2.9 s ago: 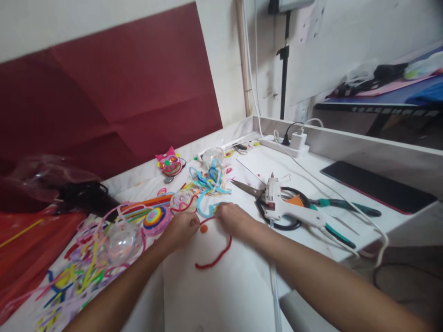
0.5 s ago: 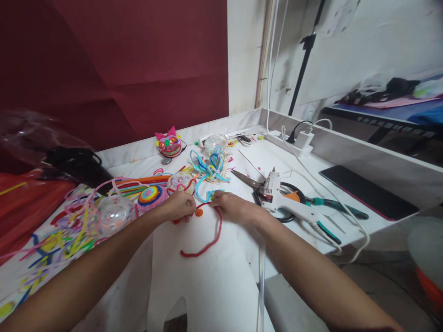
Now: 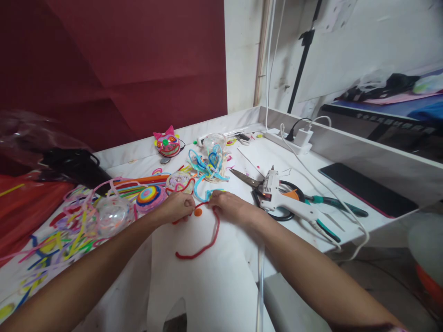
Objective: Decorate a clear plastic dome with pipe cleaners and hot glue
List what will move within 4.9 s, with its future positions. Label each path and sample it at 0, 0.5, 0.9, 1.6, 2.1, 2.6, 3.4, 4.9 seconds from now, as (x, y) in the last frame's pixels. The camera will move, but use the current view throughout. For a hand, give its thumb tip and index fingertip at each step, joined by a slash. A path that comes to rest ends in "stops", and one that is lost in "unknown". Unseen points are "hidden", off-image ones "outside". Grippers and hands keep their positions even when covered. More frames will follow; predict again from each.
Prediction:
red pipe cleaner: (217, 224) (216, 228) (216, 228) (215, 228) (221, 226) (234, 232) (234, 228) (237, 230)
pink pipe-cleaner lion head ornament: (167, 145) (167, 145) (167, 145) (167, 145) (167, 145) (167, 145) (167, 144) (122, 205)
right hand: (218, 209)/(210, 214) (215, 209)/(209, 215) (216, 210)/(210, 215) (215, 209)/(210, 213) (214, 209)/(210, 210) (221, 212)/(210, 211) (222, 211)/(209, 207) (219, 218)/(209, 214)

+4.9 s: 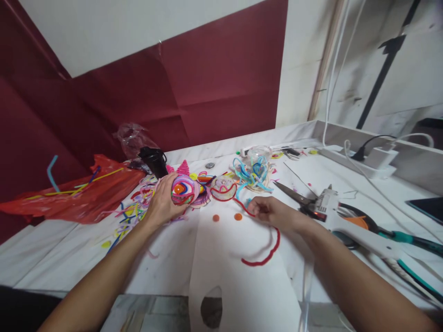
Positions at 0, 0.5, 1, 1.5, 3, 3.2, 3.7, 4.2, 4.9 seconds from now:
pink pipe-cleaner lion head ornament: (183, 189) (179, 180) (204, 163) (213, 164) stops
left hand: (188, 201)/(179, 174) (186, 193)/(175, 167) (208, 174)/(204, 147) (216, 173)/(216, 152) (211, 176)/(213, 154) (209, 176)/(212, 155) (210, 175)/(213, 155) (212, 175)/(214, 156) (208, 165)/(208, 147)

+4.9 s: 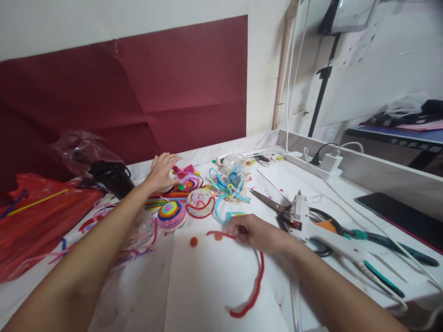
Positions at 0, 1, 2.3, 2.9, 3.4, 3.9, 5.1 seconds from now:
red pipe cleaner: (262, 264) (269, 295) outside outside (228, 309) (234, 321) (248, 259)
left hand: (182, 180)/(182, 160) (210, 256)/(211, 267) (209, 261)/(209, 269) (208, 254)/(209, 261) (211, 259)/(213, 264) (205, 255)/(206, 262) (207, 232)/(208, 235)
right hand: (245, 239)/(230, 239) (242, 255)/(229, 256) (235, 270)/(228, 275) (234, 267)/(229, 275) (234, 269)/(229, 274) (227, 268)/(222, 275) (236, 230)/(230, 228)

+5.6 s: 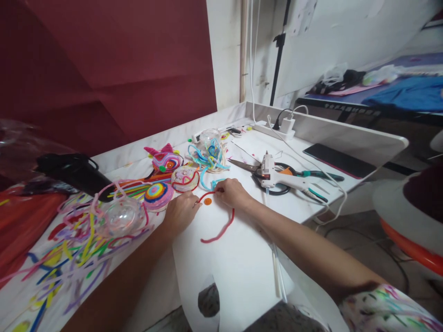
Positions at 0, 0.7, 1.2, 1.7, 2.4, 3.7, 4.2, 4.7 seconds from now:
red pipe cleaner: (233, 213) (238, 218) (231, 222) (226, 221) (233, 233) (216, 213) (215, 220) (214, 218)
left hand: (199, 202)/(198, 205) (202, 194)/(205, 197) (204, 193)/(209, 197) (206, 192)/(212, 195) (207, 203)/(212, 205) (205, 195)/(208, 195) (205, 195)/(211, 198) (209, 202)/(212, 197)
right hand: (221, 194)/(215, 194) (222, 195)/(219, 196) (224, 203)/(220, 201) (222, 203)/(218, 197) (220, 206)/(224, 214) (221, 197)/(218, 200) stops

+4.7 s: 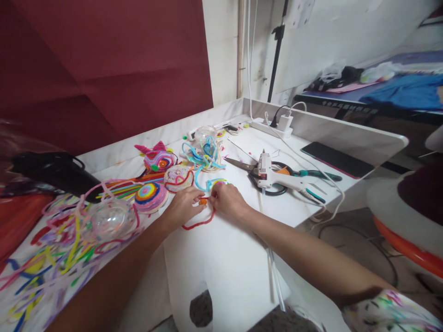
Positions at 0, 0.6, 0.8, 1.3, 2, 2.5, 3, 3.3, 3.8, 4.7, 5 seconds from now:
red pipe cleaner: (208, 220) (210, 230) (212, 231) (209, 240) (202, 184) (197, 176) (226, 215) (203, 220) (187, 184) (189, 178) (190, 176)
left hand: (203, 203)/(206, 198) (181, 193)/(184, 190) (174, 201)/(178, 198) (163, 211)/(169, 210) (179, 223)/(179, 212) (179, 221)/(180, 211) (159, 204)/(164, 200) (156, 176)/(165, 180) (150, 165)/(152, 168) (155, 164)/(157, 167) (156, 162)/(156, 163)
right hand: (213, 197)/(212, 198) (213, 196)/(213, 200) (210, 196)/(214, 201) (199, 197)/(209, 200) (211, 165)/(218, 173) (214, 163)/(222, 168) (200, 170)/(207, 175) (171, 173)/(173, 178) (170, 156)/(167, 158) (170, 154)/(166, 145) (171, 153)/(166, 146)

